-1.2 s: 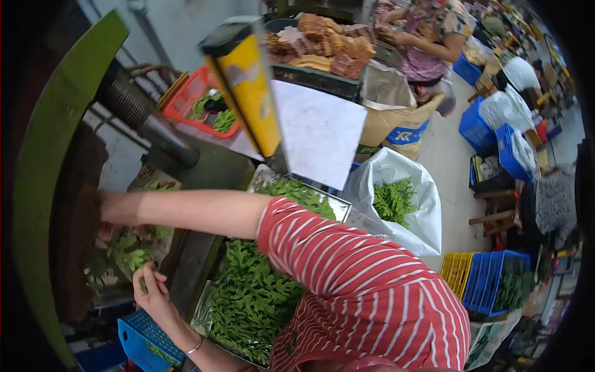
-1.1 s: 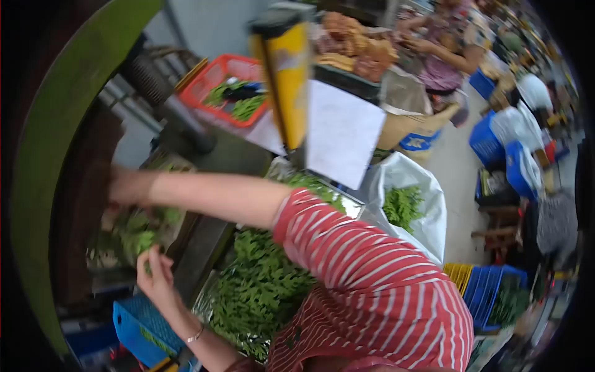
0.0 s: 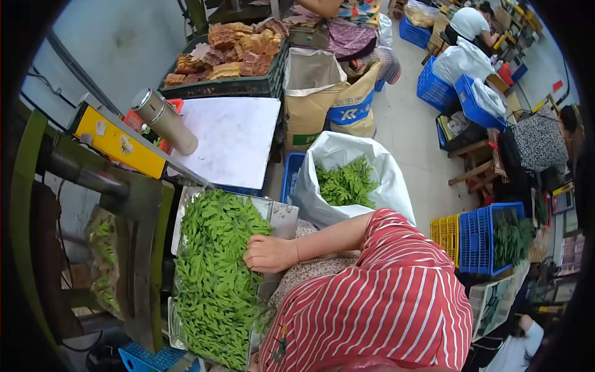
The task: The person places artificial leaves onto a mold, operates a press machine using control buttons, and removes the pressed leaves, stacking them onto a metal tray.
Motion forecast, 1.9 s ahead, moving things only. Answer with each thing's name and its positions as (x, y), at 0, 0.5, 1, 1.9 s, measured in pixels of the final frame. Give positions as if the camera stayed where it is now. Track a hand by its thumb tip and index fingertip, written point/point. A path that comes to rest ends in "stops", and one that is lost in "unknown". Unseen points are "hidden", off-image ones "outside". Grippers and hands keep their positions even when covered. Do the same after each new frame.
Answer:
left hand: (241, 331)/(238, 332) (227, 331)/(223, 330) (226, 347)/(214, 343) (202, 341)/(199, 335)
right hand: (253, 266)/(252, 264) (251, 266)/(248, 265) (230, 318)/(240, 316) (218, 358)/(203, 352)

